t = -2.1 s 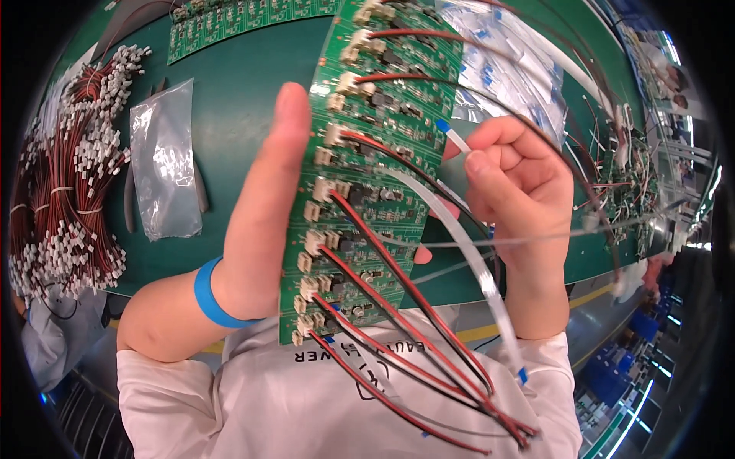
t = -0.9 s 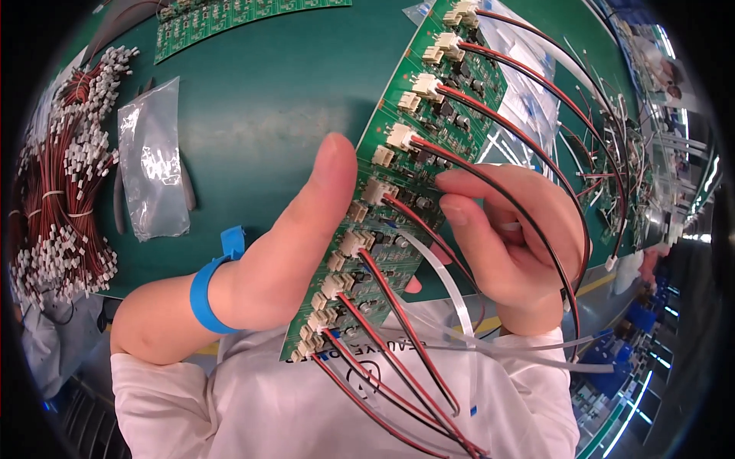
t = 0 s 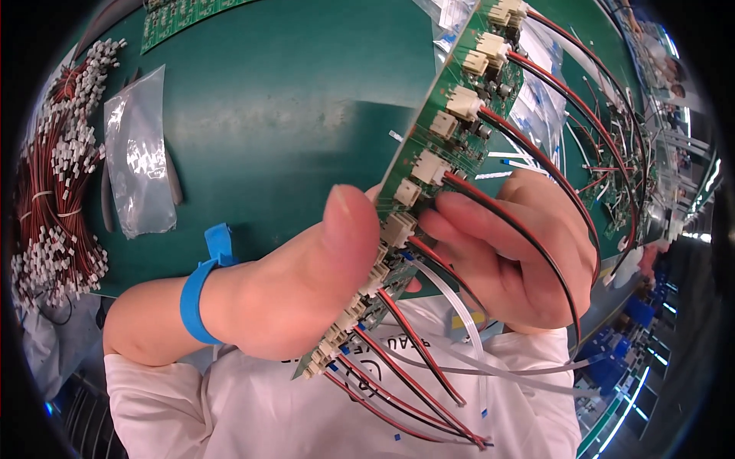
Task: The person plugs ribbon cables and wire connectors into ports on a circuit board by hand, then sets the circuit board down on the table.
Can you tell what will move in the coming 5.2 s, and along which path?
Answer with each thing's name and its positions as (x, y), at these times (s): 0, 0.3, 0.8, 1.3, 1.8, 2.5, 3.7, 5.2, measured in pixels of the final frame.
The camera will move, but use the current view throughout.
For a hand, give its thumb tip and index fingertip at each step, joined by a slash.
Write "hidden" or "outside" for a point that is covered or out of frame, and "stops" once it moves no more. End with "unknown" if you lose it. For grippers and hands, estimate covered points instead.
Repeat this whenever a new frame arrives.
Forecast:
green circuit board panel with wires: (419, 189) (423, 193) (431, 208) (411, 193) (399, 195) (401, 202) (402, 197) (392, 205)
white ribbon cable with blue tips: (457, 218) (438, 217) (471, 222) (503, 228) (503, 221) (502, 211) (474, 220) (518, 185)
left hand: (341, 155)/(445, 238) (330, 216)/(465, 219) (374, 268)/(447, 210) (382, 253)/(428, 217) (318, 111)/(429, 188) (321, 142)/(419, 197) (370, 167)/(433, 250) (343, 72)/(444, 161)
right hand: (427, 220)/(454, 200) (421, 227)/(446, 210) (426, 233)/(460, 213) (429, 221)/(444, 191) (446, 205)/(450, 169) (456, 196)/(466, 180) (428, 191)/(432, 171) (430, 181)/(443, 151)

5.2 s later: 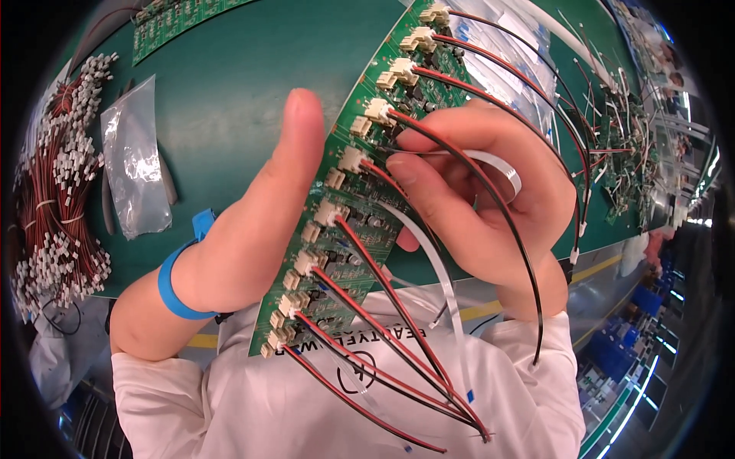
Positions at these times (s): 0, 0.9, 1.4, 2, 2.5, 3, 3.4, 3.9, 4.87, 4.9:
green circuit board panel with wires: (362, 189) (364, 186) (267, 91) (308, 148) (315, 203) (324, 260) (315, 248) (327, 249) (328, 258) (328, 260)
white ribbon cable with blue tips: (494, 163) (459, 206) outside hidden hidden hidden (328, 74) (334, 216) (425, 229) (430, 230)
left hand: (295, 67)/(420, 145) (310, 119)/(415, 202) (202, 18)/(330, 35) (235, 16)/(429, 53) (237, 63)/(404, 55) (134, 238)/(241, 259) (298, 81)/(441, 131) (308, 124)/(365, 141) (335, 95)/(427, 167) (338, 92)/(438, 171)
right hand: (404, 165)/(412, 134) (384, 187)/(392, 148) (460, 153)/(461, 106) (476, 103)/(478, 100) (477, 100)/(481, 87) (498, 77)/(505, 75) (497, 73)/(515, 72) (385, 150)/(375, 119) (383, 153)/(392, 139) (385, 152)/(392, 139)

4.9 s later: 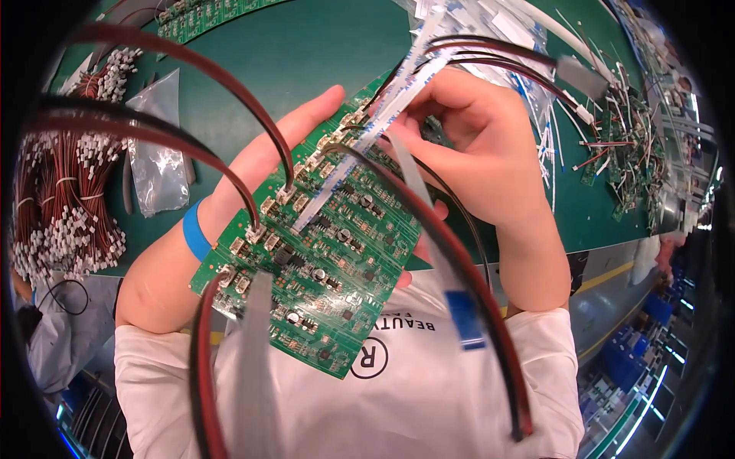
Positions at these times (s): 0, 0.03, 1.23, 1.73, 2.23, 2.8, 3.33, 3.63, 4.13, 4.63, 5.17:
green circuit board panel with wires: (333, 229) (333, 230) (343, 213) (326, 130) (311, 97) (299, 96) (310, 116) (326, 122) (348, 121) (367, 124) (368, 139)
white ribbon cable with blue tips: (423, 201) (427, 202) hidden hidden outside outside (416, 80) (481, 174) (441, 185) (445, 232) (443, 228)
white ribbon cable with blue tips: hidden hidden hidden hidden hidden (492, 62) (515, 107) (438, 129) (427, 119) (465, 147) (460, 164)
left hand: (341, 83)/(425, 149) (343, 81)/(435, 152) (338, 92)/(421, 142) (272, 38)/(389, 86) (251, 26)/(367, 43) (243, 24)/(357, 30) (255, 42)/(368, 58) (268, 33)/(382, 67) (301, 58)/(404, 121) (286, 68)/(417, 110) (285, 84)/(403, 128)
right hand: (382, 131)/(391, 121) (383, 130)/(391, 121) (376, 147)/(392, 134) (426, 106)/(432, 75) (516, 92)/(523, 86) (522, 94)/(528, 86) (520, 112)/(524, 109) (441, 125)/(425, 102) (418, 130)/(420, 93) (418, 160)/(424, 122) (416, 144)/(424, 121)

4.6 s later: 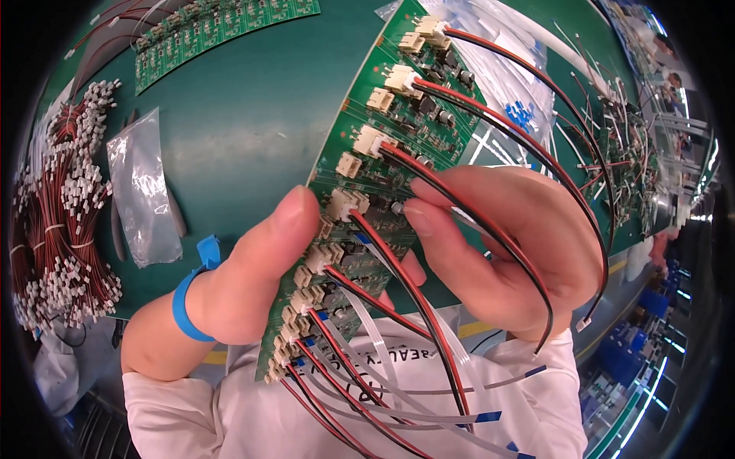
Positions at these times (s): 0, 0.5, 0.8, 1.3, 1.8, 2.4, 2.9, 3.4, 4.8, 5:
green circuit board panel with wires: (367, 207) (368, 221) (375, 223) (375, 223) (357, 211) (361, 224) (286, 190) (262, 173) (329, 202) (324, 163)
white ribbon cable with blue tips: (448, 327) (446, 320) (446, 316) (451, 304) (473, 282) (458, 312) hidden hidden hidden (319, 301)
white ribbon cable with blue tips: (471, 224) (465, 242) (458, 254) (452, 249) (443, 210) (450, 243) (335, 88) outside hidden (439, 24)
left hand: (271, 146)/(419, 176) (271, 179)/(403, 188) (313, 207)/(409, 193) (339, 236)/(415, 194) (300, 161)/(411, 213) (301, 175)/(411, 243) (219, 58)/(356, 69) (212, 57)/(349, 54) (225, 53)/(403, 81) (213, 72)/(383, 79)
right hand: (421, 233)/(429, 199) (418, 211)/(429, 200) (425, 212)/(426, 202) (414, 206)/(416, 197) (397, 204)/(411, 162) (400, 204)/(401, 187) (483, 117)/(495, 69) unknown

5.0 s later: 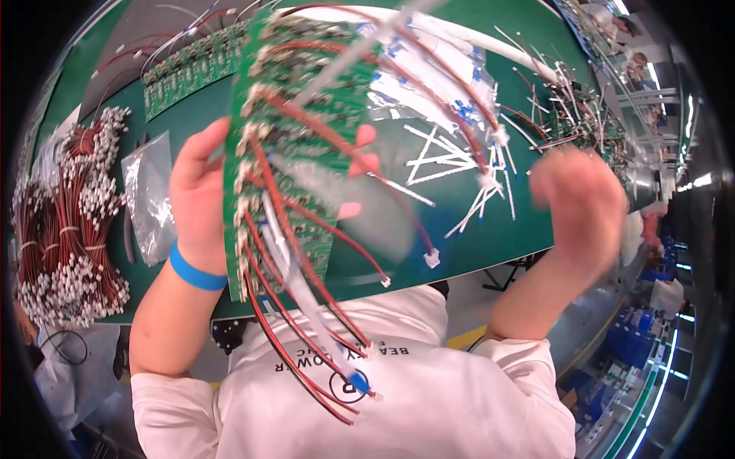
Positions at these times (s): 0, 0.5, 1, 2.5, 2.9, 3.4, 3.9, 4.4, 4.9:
green circuit board panel with wires: (293, 155) (283, 174) (301, 195) (315, 198) (318, 206) (323, 217) (321, 228) (318, 215) (321, 220)
white ribbon cable with blue tips: (296, 258) (311, 266) (327, 274) (358, 264) (364, 279) (369, 275) stops
white ribbon cable with blue tips: (356, 52) (289, 81) (391, 248) (384, 223) (379, 226) (373, 229) (379, 225) (384, 221) (384, 228)
white ribbon cable with blue tips: hidden (453, 151) (391, 184) (389, 180) (384, 183) (387, 191) (383, 188) (381, 174) (379, 188)
left hand: (220, 98)/(329, 96) (233, 96)/(333, 109) (272, 119)/(356, 158) (282, 141)/(351, 165) (295, 150)/(353, 172) (293, 164)/(355, 194) (307, 185)/(349, 211) (283, 197)/(335, 212) (274, 206)/(327, 210)
right hand: (583, 188)/(564, 179) (463, 141)/(466, 135) (398, 199)/(406, 182) (356, 176)/(358, 156) (357, 179)/(359, 161) (354, 188)/(357, 174) (346, 189)/(346, 178) (353, 182)/(353, 162) (353, 175)/(350, 167)

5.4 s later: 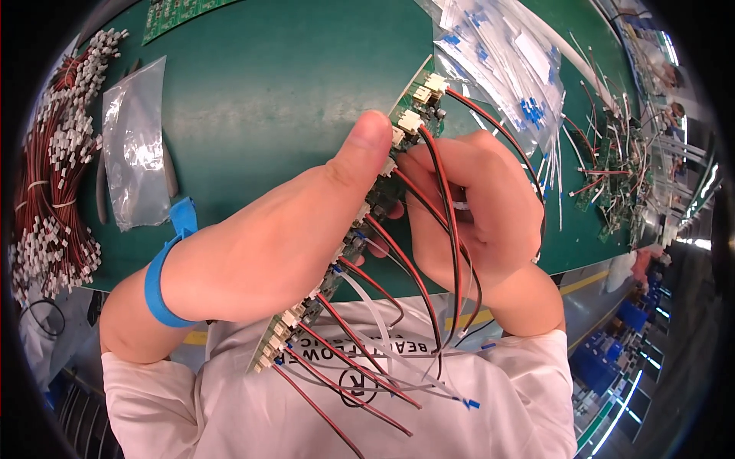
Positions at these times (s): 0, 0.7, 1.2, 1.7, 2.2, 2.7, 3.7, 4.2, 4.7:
green circuit board panel with wires: (362, 218) (319, 184) (326, 151) (306, 157) (303, 140) (299, 133) (325, 150) (337, 150) (378, 195)
white ribbon cable with blue tips: hidden hidden hidden (333, 283) (311, 290) (221, 236) (312, 294) (356, 307) hidden
white ribbon cable with blue tips: (471, 240) (492, 230) (475, 188) (458, 152) (478, 105) outside (428, 3) (523, 230) (481, 321)
white ribbon cable with blue tips: (459, 207) (502, 72) (453, 42) (494, 112) (480, 67) outside (499, 53) (550, 100) (470, 233)
white ribbon cable with blue tips: hidden (491, 161) (491, 161) (491, 161) (491, 161) (476, 158) (469, 111) (482, 143) (495, 164)
left hand: (342, 176)/(388, 172) (309, 32)/(412, 93) (309, 8)/(415, 59) (297, 24)/(396, 65) (288, 6)/(404, 34) outside/(381, 18) (256, 24)/(382, 58) (284, 30)/(409, 76) (365, 113)/(443, 106)
right hand: (412, 184)/(423, 154) (583, 91)/(520, 71) (519, 92)/(525, 85) (492, 127)/(493, 127) (533, 124)/(539, 119) (476, 168)/(479, 152) (459, 110)/(466, 100) (466, 150)/(471, 128) (470, 146)/(491, 136)

